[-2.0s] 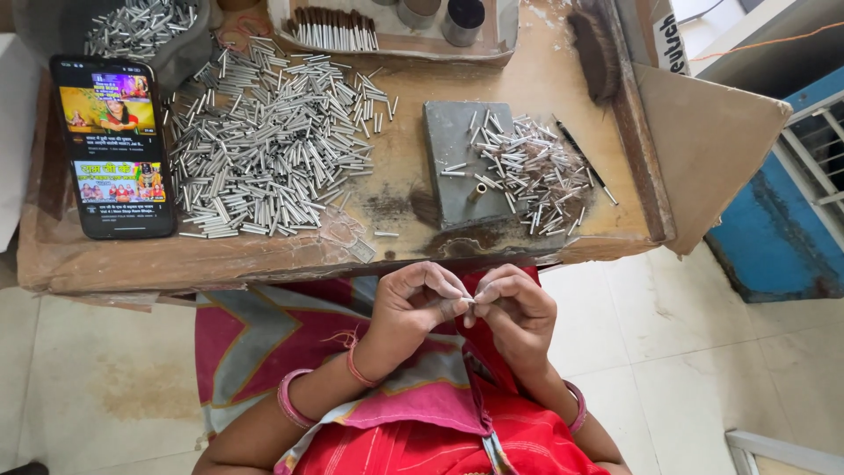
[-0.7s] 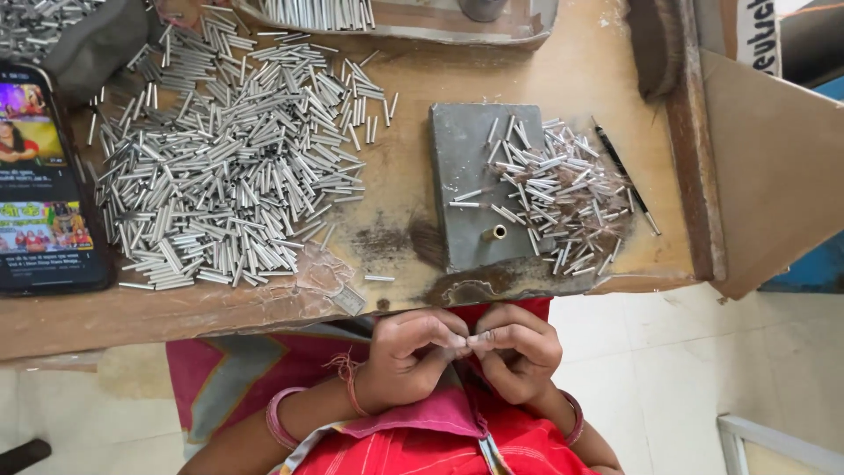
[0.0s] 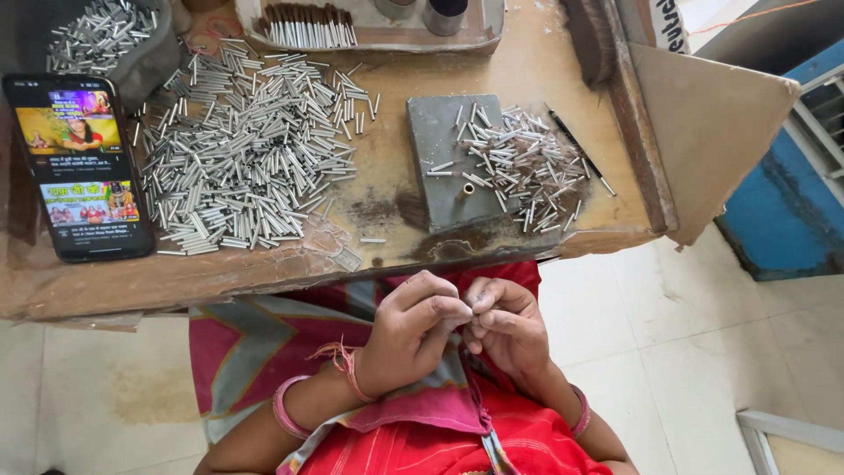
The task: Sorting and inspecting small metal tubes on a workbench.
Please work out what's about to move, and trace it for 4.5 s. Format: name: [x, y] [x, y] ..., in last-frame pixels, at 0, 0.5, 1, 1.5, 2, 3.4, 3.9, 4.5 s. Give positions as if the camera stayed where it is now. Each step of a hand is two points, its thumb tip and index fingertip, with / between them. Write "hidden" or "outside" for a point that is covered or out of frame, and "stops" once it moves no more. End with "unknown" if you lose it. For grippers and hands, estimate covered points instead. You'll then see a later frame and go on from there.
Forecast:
left hand: [458, 314]/[464, 310] [464, 324]/[472, 309] [457, 330]/[479, 317] [460, 320]/[475, 300] [453, 306]/[468, 293] stops
right hand: [490, 312]/[484, 305] [486, 317]/[480, 310] [483, 313]/[476, 309] [477, 308]/[469, 304] [469, 304]/[462, 301] [469, 302]/[467, 301] [467, 308]/[462, 303] [430, 328]/[419, 311]

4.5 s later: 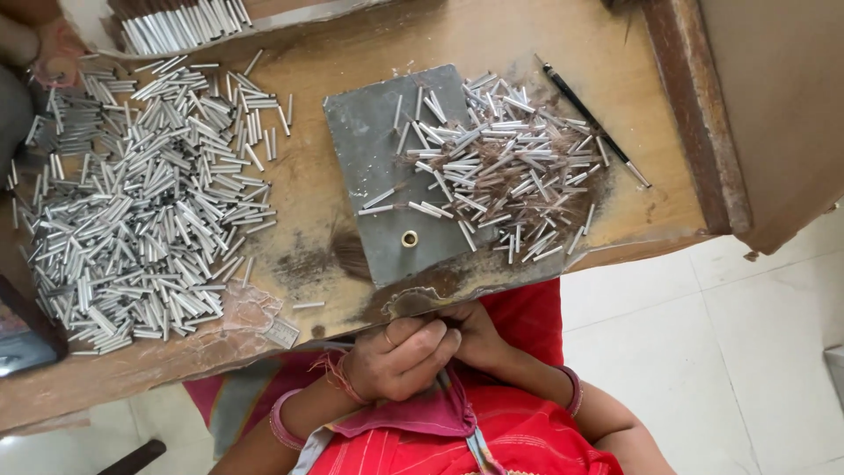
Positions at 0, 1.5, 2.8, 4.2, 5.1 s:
small silver metal tube: hidden [467, 353] [479, 379] [475, 342] [479, 328]
left hand: [434, 345]/[454, 333] [449, 370]/[453, 356] [472, 390]/[456, 387] [474, 352]/[457, 351] [476, 344]/[462, 343]
right hand: [430, 334]/[415, 317] [483, 347]/[468, 330] [504, 370]/[501, 375] [487, 342]/[484, 338] [494, 322]/[494, 315]

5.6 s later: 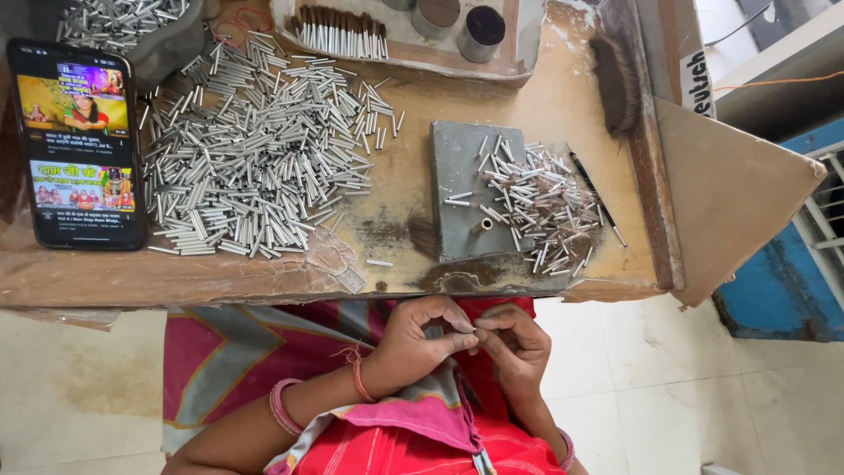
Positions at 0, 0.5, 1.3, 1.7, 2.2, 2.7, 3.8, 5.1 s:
left hand: [471, 339]/[463, 334] [472, 340]/[464, 337] [477, 341]/[472, 331] [477, 342]/[471, 344] [475, 333]/[467, 347] [477, 336]/[467, 345] [474, 327]/[462, 328] [482, 339]/[474, 348]
right hand: [481, 333]/[483, 325] [481, 336]/[482, 331] [488, 340]/[490, 334] [483, 344]/[490, 340] [485, 345]/[490, 336] [485, 343]/[484, 335] [473, 325]/[472, 314] [499, 344]/[505, 329]

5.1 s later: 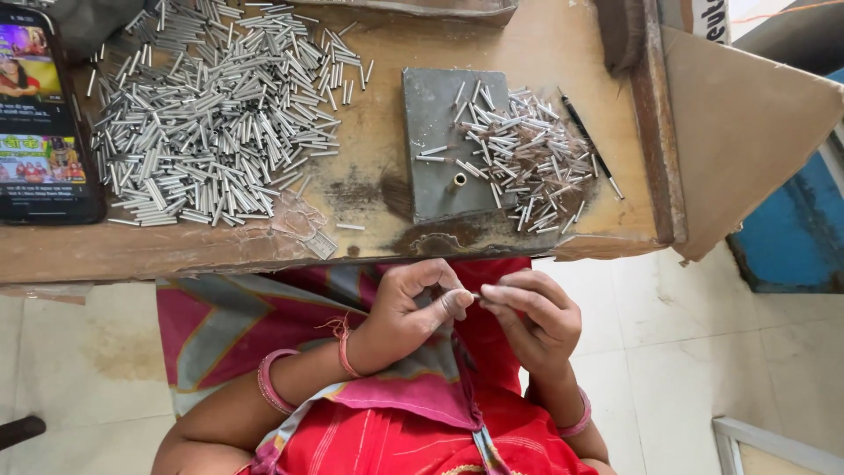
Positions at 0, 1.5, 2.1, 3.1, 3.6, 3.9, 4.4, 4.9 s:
small silver metal tube: [473, 296] [461, 300] [452, 284] [445, 290] [447, 289] [446, 287] [455, 293] [463, 302]
left hand: [468, 298]/[460, 306] [461, 313]/[446, 305] [448, 291]/[432, 289] [453, 304]/[440, 293] [457, 306]/[444, 292] [456, 302]/[445, 287] [456, 299]/[445, 291] [462, 307]/[449, 307]
right hand: [487, 302]/[492, 286] [470, 307]/[474, 296] [467, 293]/[467, 284] [460, 297]/[456, 294] [454, 298]/[451, 302] [453, 298]/[449, 301] [471, 297]/[473, 280] [471, 309]/[474, 299]

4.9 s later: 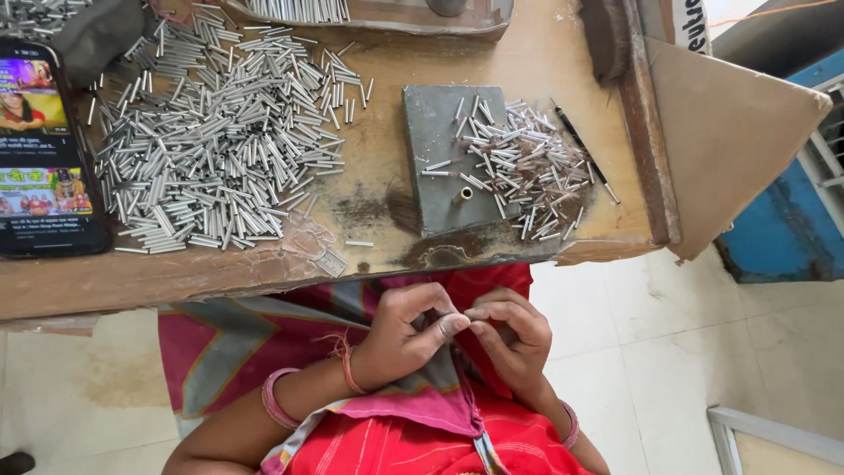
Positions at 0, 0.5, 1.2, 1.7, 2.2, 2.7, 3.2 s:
left hand: [464, 321]/[451, 321] [463, 313]/[451, 318] [456, 309]/[441, 308] [451, 317]/[432, 321] [456, 305]/[453, 301] [460, 307]/[449, 305] [455, 311]/[447, 314]
right hand: [472, 322]/[475, 312] [471, 315]/[471, 312] [470, 305]/[467, 299] [440, 323]/[438, 323] [469, 303]/[473, 296] [468, 306]/[472, 297] [465, 314]/[471, 306]

